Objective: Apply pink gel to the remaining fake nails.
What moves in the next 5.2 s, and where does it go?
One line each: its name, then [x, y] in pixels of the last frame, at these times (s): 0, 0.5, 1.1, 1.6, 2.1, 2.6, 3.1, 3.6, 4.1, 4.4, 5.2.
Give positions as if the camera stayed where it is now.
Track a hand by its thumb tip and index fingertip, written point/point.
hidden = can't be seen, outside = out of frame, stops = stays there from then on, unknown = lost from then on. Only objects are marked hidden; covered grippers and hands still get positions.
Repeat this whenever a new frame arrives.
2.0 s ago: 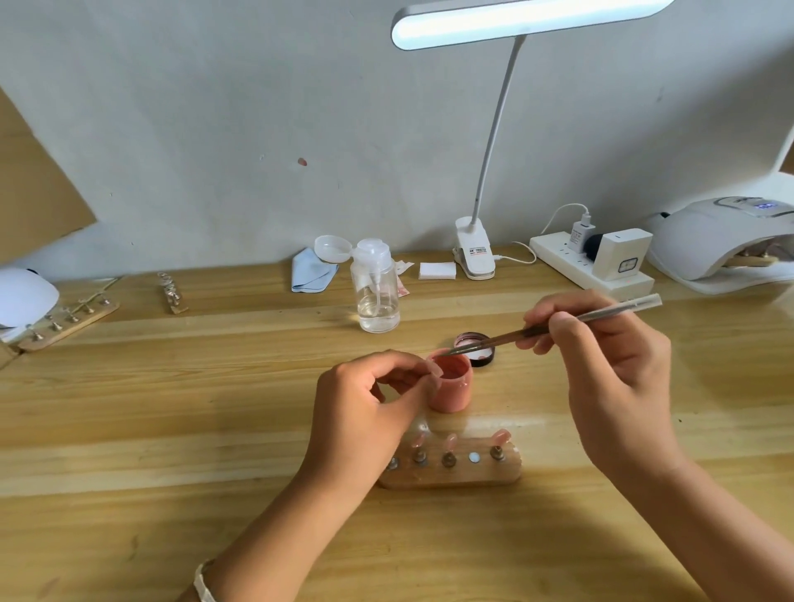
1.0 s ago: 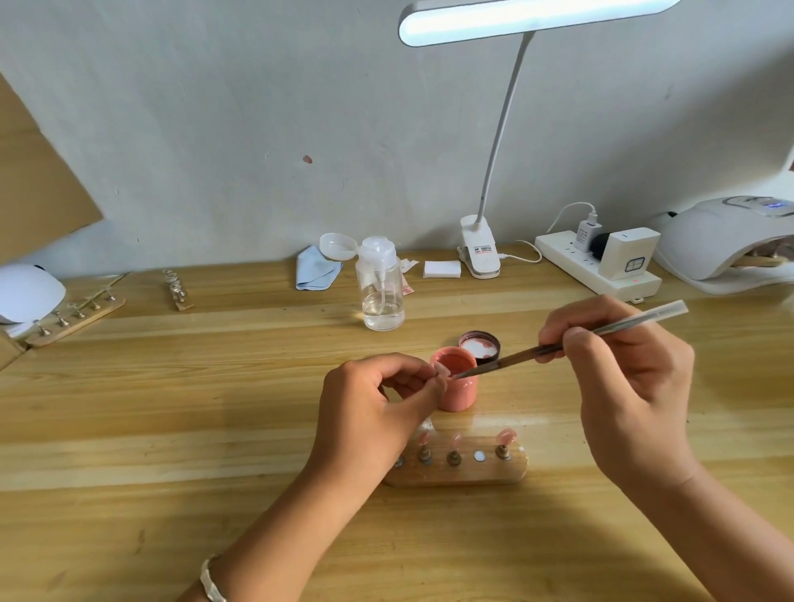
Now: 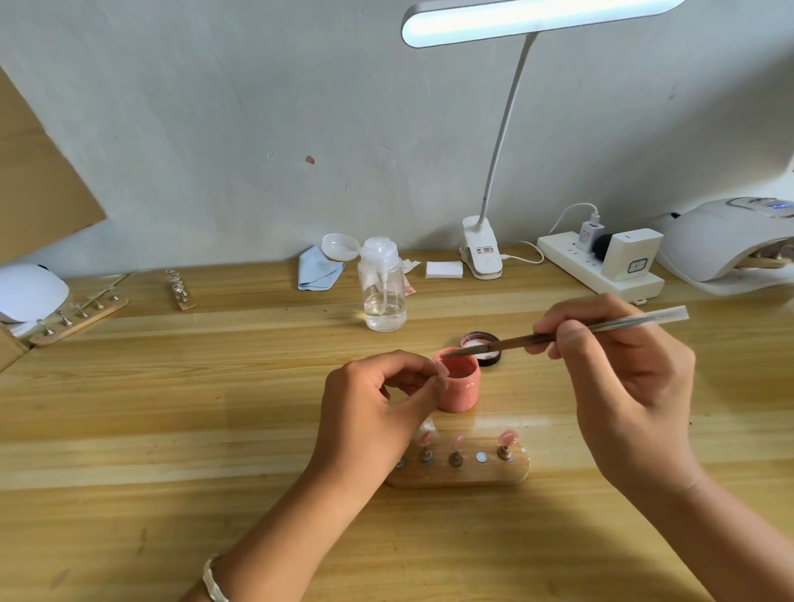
nail brush with clear handle: [556, 336] [552, 334] [563, 340] [574, 331] [592, 318] [588, 320] [544, 324] [507, 344] [549, 319] [551, 315] [539, 324]
fake nail on metal peg: [440, 374] [438, 373] [438, 372] [437, 373] [482, 451] stops
fake nail on metal peg: [457, 453] [457, 453] [457, 453] [457, 453] [457, 453] [457, 453] [457, 453] [459, 452] [430, 377] stops
left hand: [444, 383]/[449, 377] [448, 379]/[448, 375] [445, 381]/[448, 374] [448, 380]/[447, 376] [489, 449]/[490, 438] [499, 464]/[487, 444] [480, 470]/[465, 446] [462, 453]/[463, 448] [447, 386]/[440, 361] [443, 377]/[442, 363] [443, 380]/[435, 368]
right hand: [568, 319]/[547, 336] [563, 318]/[540, 330] [570, 321]/[547, 334] [582, 317]/[561, 330] [601, 305]/[580, 313] [595, 308]/[575, 313] [543, 313]/[530, 328] [501, 340]/[489, 346] [550, 306]/[535, 316] [571, 306]/[548, 308] [554, 309]/[528, 316]

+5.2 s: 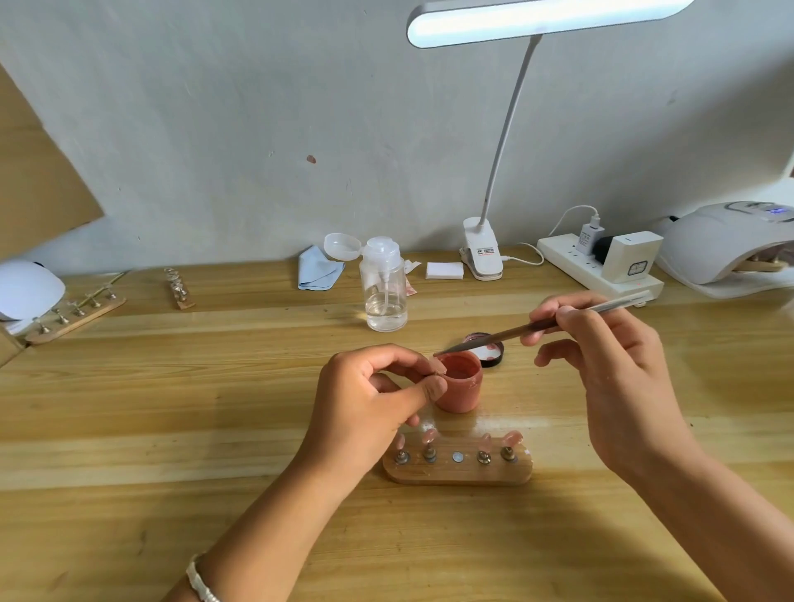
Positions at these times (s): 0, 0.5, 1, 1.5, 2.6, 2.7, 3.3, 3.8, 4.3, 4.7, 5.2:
nail brush with clear handle: [545, 325] [546, 330] [558, 333] [559, 327] [557, 342] [566, 334] [549, 332] [545, 336] [552, 345] [544, 342] [548, 350]
right hand: [560, 310]/[535, 317] [560, 317]/[537, 321] [574, 321]/[543, 325] [572, 314]/[542, 321] [568, 323]/[542, 334] [578, 316]/[550, 328] [559, 317]/[538, 325] [555, 320]/[530, 332] [561, 327]/[538, 343] [543, 327]/[528, 342] [554, 332]/[528, 348]

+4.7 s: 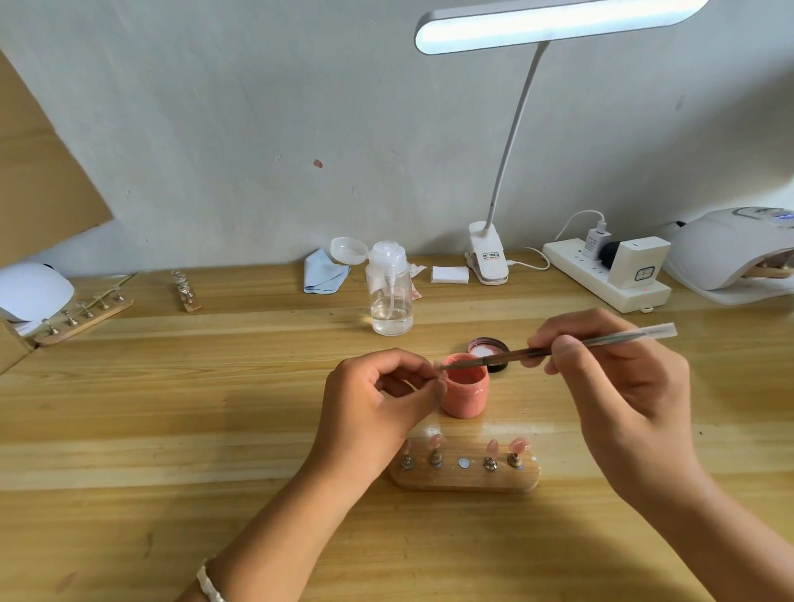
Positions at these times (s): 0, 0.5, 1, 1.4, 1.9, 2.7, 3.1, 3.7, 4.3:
nail brush with clear handle: [552, 349] [556, 356] [566, 356] [567, 354] [570, 344] [586, 328] [585, 328] [528, 348] [513, 357]
fake nail on metal peg: [439, 376] [439, 379] [438, 376] [436, 373] [436, 371] [473, 456] [467, 456] stops
left hand: [445, 386]/[445, 377] [443, 390]/[443, 383] [443, 384]/[443, 373] [448, 378]/[448, 370] [447, 375]/[445, 359] [490, 469]/[488, 454] [482, 474]/[484, 456] [457, 475]/[471, 453] [451, 468]/[446, 448]
right hand: [551, 333]/[537, 349] [562, 339]/[536, 355] [571, 337]/[545, 353] [574, 334]/[548, 348] [580, 325]/[554, 337] [597, 311]/[576, 323] [594, 310]/[574, 324] [521, 339]/[512, 353] [506, 356]/[495, 360]

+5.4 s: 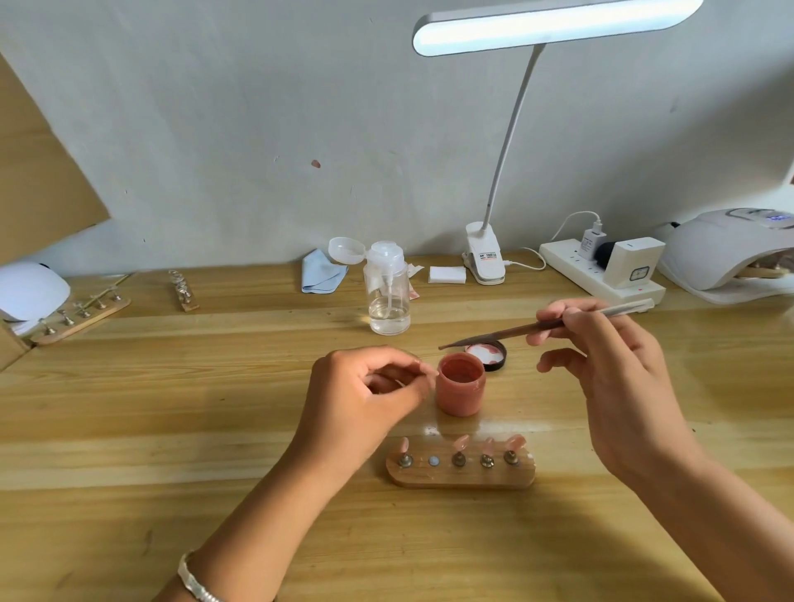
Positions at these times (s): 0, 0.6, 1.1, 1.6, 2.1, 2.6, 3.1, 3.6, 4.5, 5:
nail brush with clear handle: [547, 325] [536, 338] [536, 336] [534, 337] [533, 341] [535, 349] [539, 346] [568, 333] [567, 331] [525, 346]
fake nail on metal peg: [428, 375] [430, 375] [430, 376] [429, 377] [431, 378] [429, 380] [429, 379] [438, 421] [432, 454] [432, 454]
left hand: [433, 385]/[433, 372] [436, 389]/[431, 379] [435, 390]/[430, 377] [435, 391]/[430, 383] [436, 392]/[431, 382] [435, 393]/[431, 387] [434, 392]/[432, 381] [441, 433]/[444, 423] [410, 494]/[429, 449] [407, 475]/[413, 457]
right hand: [557, 308]/[541, 317] [549, 329]/[524, 330] [550, 326]/[525, 330] [546, 326]/[522, 330] [543, 332]/[521, 340] [543, 337]/[517, 344] [547, 335]/[524, 342] [577, 322]/[554, 328] [578, 321]/[556, 328] [520, 342]/[512, 352]

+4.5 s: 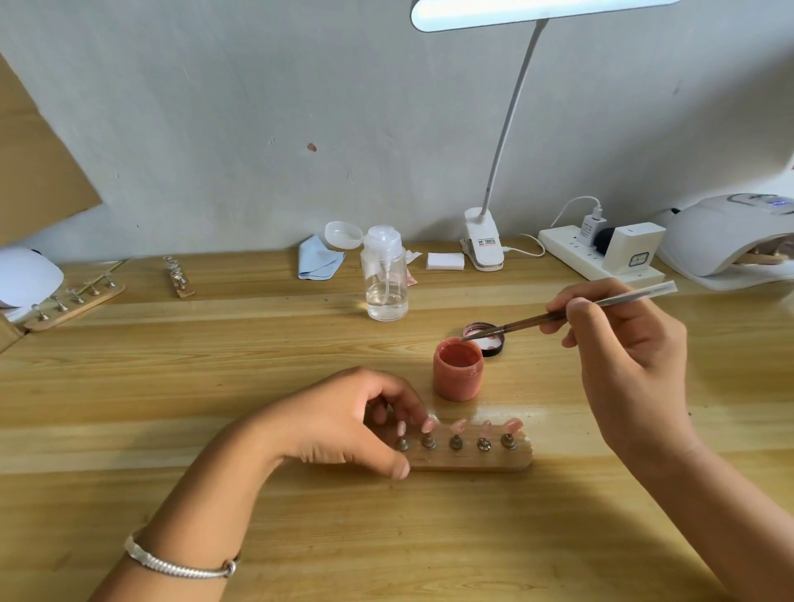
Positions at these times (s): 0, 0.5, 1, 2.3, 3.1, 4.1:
nail brush with clear handle: [566, 314] [524, 329] [509, 339] [536, 322] [549, 318] [542, 320]
fake nail on metal peg: [402, 438] [403, 441] [404, 430] [427, 362] stops
left hand: [407, 476]/[426, 433] [404, 458]/[411, 441] [397, 438]/[402, 427] [431, 376]/[432, 365] stops
right hand: [577, 304]/[555, 311] [519, 326]/[510, 336] [506, 336]/[494, 340] [543, 315]/[521, 319] [567, 308]/[540, 312] [554, 312]/[527, 317]

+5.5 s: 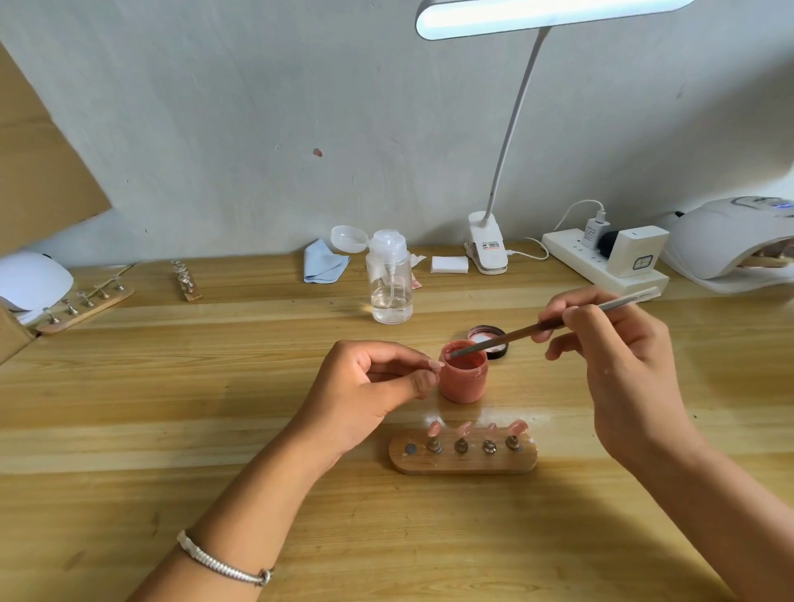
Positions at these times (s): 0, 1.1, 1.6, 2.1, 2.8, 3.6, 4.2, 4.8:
right hand: [569, 315]/[541, 316] [559, 323]/[530, 329] [569, 315]/[542, 321] [574, 314]/[544, 317] [543, 324]/[521, 332] [570, 317]/[539, 323] [564, 319]/[533, 327] [559, 321]/[532, 329]

